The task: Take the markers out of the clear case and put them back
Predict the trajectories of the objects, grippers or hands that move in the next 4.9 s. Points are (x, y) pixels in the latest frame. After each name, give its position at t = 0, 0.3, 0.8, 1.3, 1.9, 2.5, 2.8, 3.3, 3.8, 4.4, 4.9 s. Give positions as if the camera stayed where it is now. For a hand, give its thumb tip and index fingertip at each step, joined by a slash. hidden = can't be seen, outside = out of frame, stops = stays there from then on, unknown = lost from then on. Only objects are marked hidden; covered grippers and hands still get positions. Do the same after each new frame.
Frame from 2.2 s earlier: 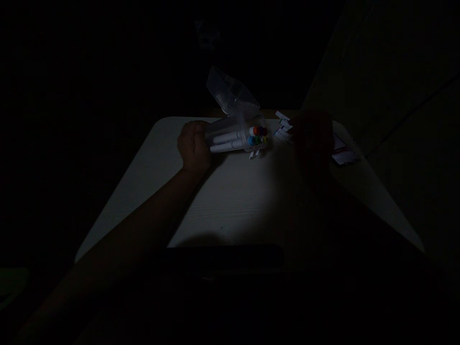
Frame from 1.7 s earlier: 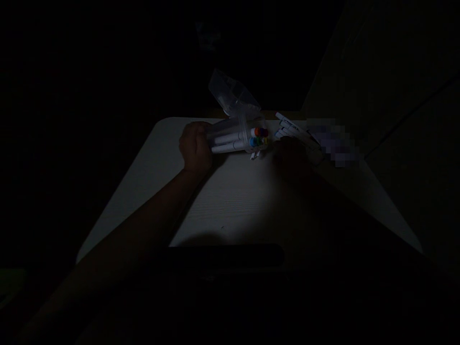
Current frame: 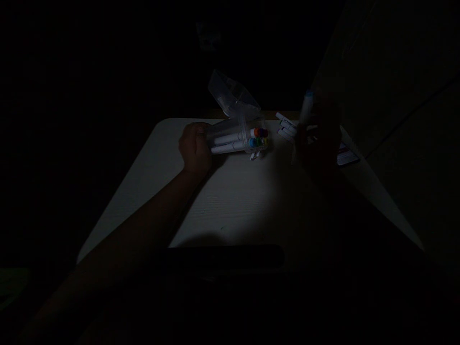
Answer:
clear plastic marker case: (234, 136) (234, 135) (234, 136) (234, 136) (235, 137) (235, 137) (232, 135) (228, 132) (228, 132) (226, 134) (224, 132)
white marker with blue end: hidden hidden hidden (281, 124) (254, 134) (242, 136) (231, 136) (226, 134) hidden hidden hidden
left hand: (201, 125)/(212, 130) (201, 125)/(212, 131) (200, 128)/(211, 130) (200, 125)/(211, 129) (201, 127)/(212, 130) (200, 128)/(212, 130) (200, 124)/(210, 129) (194, 126)/(207, 130) (190, 125)/(204, 130) (189, 125)/(204, 130) (187, 126)/(201, 133)

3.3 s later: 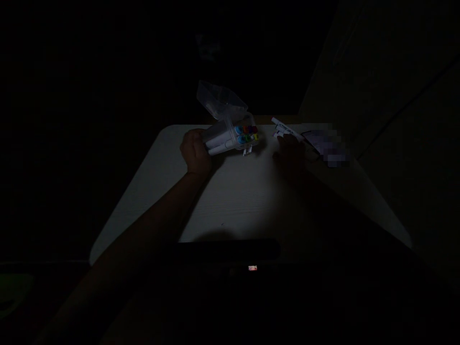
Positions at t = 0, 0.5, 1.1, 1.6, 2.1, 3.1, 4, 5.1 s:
white marker with light purple end: hidden hidden hidden (292, 140) (285, 146) (380, 5) (242, 123) hidden
right hand: (276, 153)/(276, 137) (276, 151)/(275, 139) (281, 153)/(279, 141) (285, 148)/(282, 141) (281, 148)/(280, 144) unknown

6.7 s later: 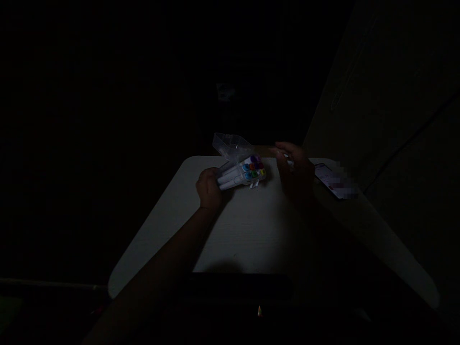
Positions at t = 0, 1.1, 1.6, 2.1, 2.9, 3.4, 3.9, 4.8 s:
white marker with green end: hidden (285, 178) (305, 135) (272, 152) (239, 169) (239, 169) (238, 169) hidden
white marker with magenta end: (292, 162) (292, 162) (292, 162) (292, 162) (292, 162) (292, 164) (291, 164) (265, 159)
right hand: (277, 152)/(272, 145) (287, 179)/(284, 177) (296, 143)/(322, 102) unknown

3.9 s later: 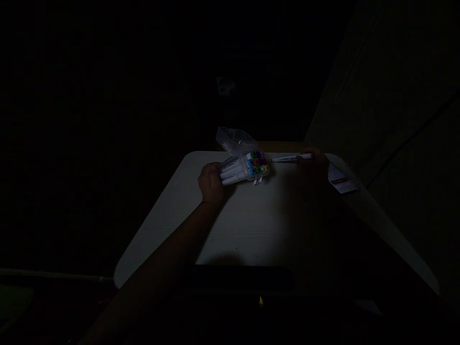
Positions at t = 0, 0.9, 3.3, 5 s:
clear plastic marker case: (241, 169) (242, 170) (255, 169) (254, 179)
white marker with magenta end: (293, 158) (270, 146) hidden hidden
right hand: (298, 157)/(300, 151) (294, 135)/(301, 103) (269, 145)/(270, 133) (251, 181)/(251, 153)

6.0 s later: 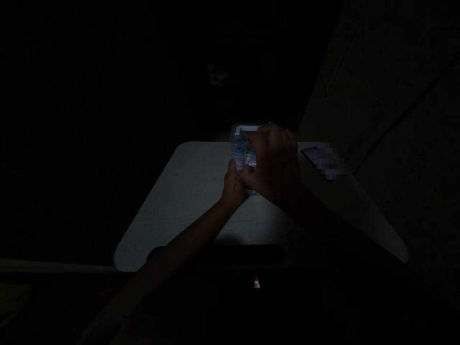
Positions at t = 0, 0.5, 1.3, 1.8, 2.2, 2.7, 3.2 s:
right hand: (245, 163)/(241, 136) (242, 152)/(240, 140) (252, 158)/(244, 134) (250, 150)/(244, 134) (248, 149)/(244, 135) (249, 150)/(245, 135) (251, 152)/(246, 135)

